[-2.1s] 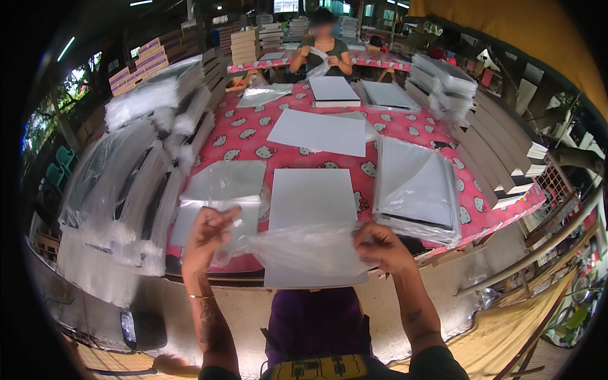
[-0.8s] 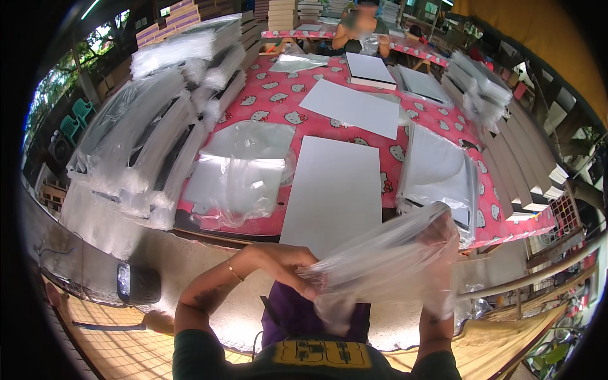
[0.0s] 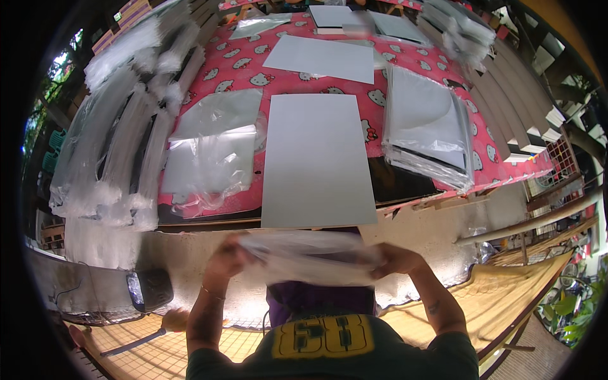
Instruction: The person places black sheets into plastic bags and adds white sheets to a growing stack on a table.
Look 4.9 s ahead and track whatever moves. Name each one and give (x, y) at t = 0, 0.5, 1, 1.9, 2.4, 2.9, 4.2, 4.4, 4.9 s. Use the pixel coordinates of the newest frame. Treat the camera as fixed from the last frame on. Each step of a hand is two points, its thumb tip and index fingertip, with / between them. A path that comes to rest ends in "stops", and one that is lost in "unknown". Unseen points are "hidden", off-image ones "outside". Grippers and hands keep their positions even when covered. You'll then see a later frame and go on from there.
black-and-white board sheet: (316, 157) (320, 160) (316, 183) (277, 77) (420, 69) (420, 111) (428, 119) stops
clear plastic bag: (312, 257) (323, 240) (324, 245) (274, 75) (420, 66) (420, 109) (428, 119) stops
clear plastic bag: (214, 150) (214, 150) (214, 150) (214, 150) (214, 150) (214, 150) (260, 184) (274, 184) (301, 188)
left hand: (251, 261)/(264, 249) (260, 236)/(265, 221) (249, 245)/(247, 232) (239, 135)/(241, 127) (371, 96)/(376, 100) (386, 135)/(388, 138) (280, 174)/(278, 178) (274, 172)/(270, 172) (303, 190)/(296, 188)
right hand: (371, 278)/(359, 264) (381, 232)/(383, 217) (397, 231)/(396, 231) (338, 126)/(340, 117) (455, 113)/(454, 110) (447, 149)/(460, 139) (309, 184)/(304, 173) (334, 178)/(333, 164) (358, 182)/(344, 177)

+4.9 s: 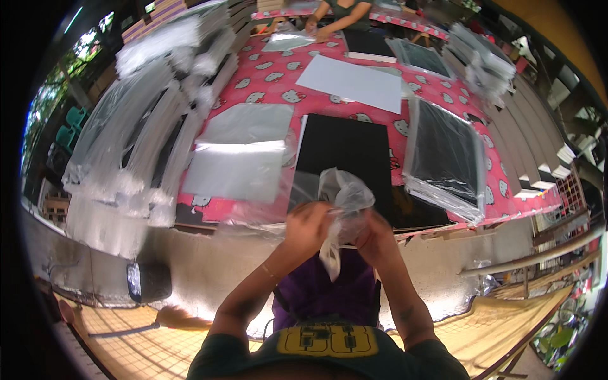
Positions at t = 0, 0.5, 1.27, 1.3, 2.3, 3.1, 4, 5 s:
black-and-white board sheet: (346, 163) (346, 163) (346, 163) (346, 163) (346, 163) (340, 198) (350, 88) (451, 150)
clear plastic bag: (328, 209) (350, 194) (371, 238) (385, 233) (352, 266) (341, 269) (355, 88) (453, 151)
left hand: (329, 211)/(322, 209) (301, 181)/(305, 164) (285, 219)/(293, 221) (292, 236)/(297, 235) (274, 272)/(287, 262) (268, 254)/(271, 240) (297, 140)/(291, 132) (418, 163)/(415, 156)
right hand: (380, 208)/(367, 203) (392, 194)/(394, 188) (401, 239)/(387, 241) (414, 226)/(397, 229) (395, 276)/(385, 269) (412, 263)/(411, 260) (407, 147)/(405, 137) (467, 203)/(476, 193)

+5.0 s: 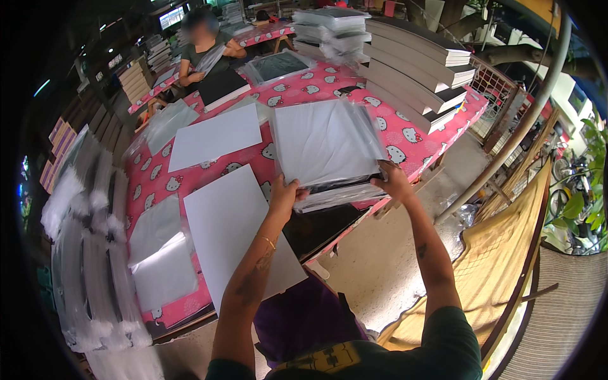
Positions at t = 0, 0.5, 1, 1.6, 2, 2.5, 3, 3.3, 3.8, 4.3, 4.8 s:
black-and-white board sheet: (326, 142) (331, 147) (319, 154) stops
clear plastic bag: (326, 142) (331, 147) (319, 154) stops
clear plastic bag: (161, 252) (161, 252) (173, 246) (193, 238) (229, 211) (291, 202) (271, 233) (285, 253) (292, 220) (332, 242) (290, 261)
left hand: (297, 178)/(293, 172) (305, 189)/(291, 175) (176, 263)/(170, 255) (178, 262)/(182, 256) (129, 268)/(136, 269) (199, 257)/(200, 250) (189, 271)/(188, 270) (198, 303)/(201, 298) (175, 300)/(173, 297) (200, 309)/(212, 317) (182, 310)/(197, 310)
right hand: (375, 178)/(380, 163) (385, 174)/(390, 168) (402, 175)/(407, 163) (192, 265)/(191, 267) (297, 182)/(286, 178) (227, 257)/(225, 254) (239, 259)/(232, 249) (251, 294)/(241, 290) (303, 241)/(309, 229) (297, 246)/(287, 245) (302, 266)/(301, 270)

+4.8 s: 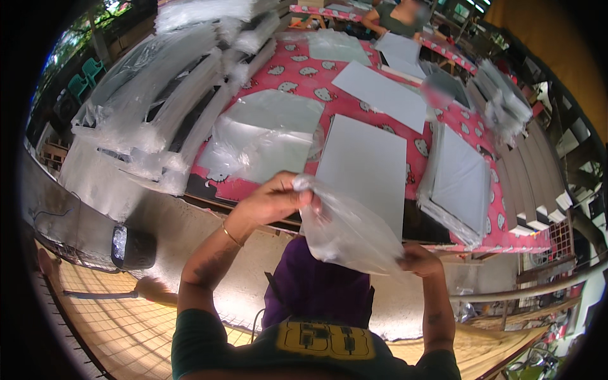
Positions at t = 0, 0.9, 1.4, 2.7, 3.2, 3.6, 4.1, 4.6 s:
black-and-white board sheet: (361, 176) (361, 176) (376, 217) (464, 138) (472, 181) (468, 189) (477, 182) (477, 182)
clear plastic bag: (350, 231) (362, 255) (408, 260) (467, 136) (469, 180) (466, 189) (477, 182) (477, 182)
clear plastic bag: (264, 136) (264, 136) (264, 136) (264, 136) (264, 136) (264, 136) (292, 136) (359, 145)
left hand: (314, 207)/(322, 216) (295, 236)/(294, 218) (264, 223)/(284, 207) (417, 160)/(420, 160) (429, 195)/(429, 195) (351, 172)/(352, 164) (329, 141)/(313, 145) (344, 123)/(334, 139)
right hand: (411, 245)/(397, 247) (397, 266)/(400, 248) (454, 265)/(450, 237) (475, 202)/(475, 195) (482, 230)/(481, 228) (488, 237)/(488, 232) (349, 177)/(336, 167) (372, 187)/(373, 176)

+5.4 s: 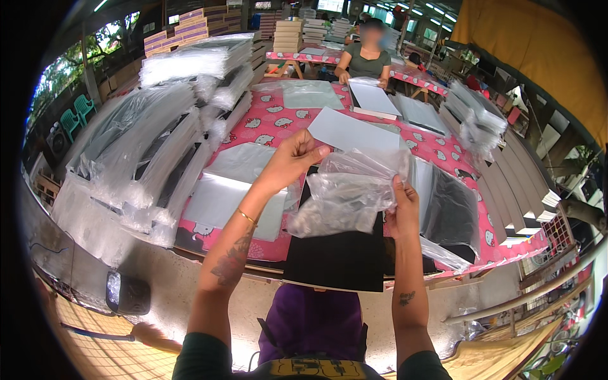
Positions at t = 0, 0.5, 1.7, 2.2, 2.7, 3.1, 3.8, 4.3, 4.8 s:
black-and-white board sheet: (337, 237) (337, 237) (337, 237) (337, 237) (337, 237) (347, 235) (337, 156) (334, 147) (368, 165)
clear plastic bag: (350, 190) (355, 192) (363, 244) (328, 274) (333, 300) (338, 299) (337, 143) (331, 147) (368, 165)
left hand: (328, 151)/(313, 161) (352, 202)/(349, 195) (289, 236)/(300, 223) (286, 266)/(294, 262) (278, 291)/(280, 280) (280, 291)/(285, 279) (256, 156)/(261, 142) (259, 186)/(263, 178) (321, 188)/(320, 179)
right hand: (395, 180)/(388, 181) (383, 200)/(379, 198) (442, 238)/(416, 242) (391, 289)/(379, 295) (385, 301)/(386, 287) (390, 297)/(394, 282) (413, 175)/(405, 163) (375, 210)/(371, 208) (403, 207)/(403, 205)

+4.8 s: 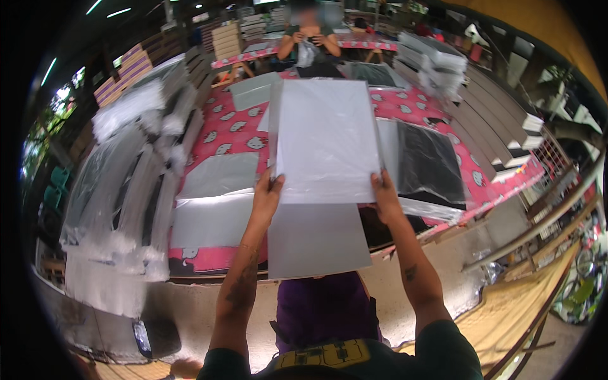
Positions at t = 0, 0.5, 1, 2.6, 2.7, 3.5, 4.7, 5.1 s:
black-and-white board sheet: (325, 141) (445, 147) (436, 159) (410, 161) stops
clear plastic bag: (325, 141) (444, 147) (434, 159) (410, 161) stops
clear plastic bag: (215, 199) (215, 199) (215, 199) (224, 203) (230, 203) (358, 201) (362, 211) (313, 198)
left hand: (285, 178)/(283, 169) (405, 168)/(407, 171) (392, 182)/(391, 180) (232, 210)/(232, 211) (244, 211)/(244, 212) (237, 178)/(219, 168) (253, 226)/(235, 204) (237, 185)/(239, 189)
right hand: (376, 173)/(378, 170) (479, 178)/(479, 174) (458, 205)/(464, 200) (290, 234)/(283, 223) (271, 244)/(264, 233) (407, 179)/(400, 179) (381, 197)/(381, 188) (386, 190)/(370, 184)

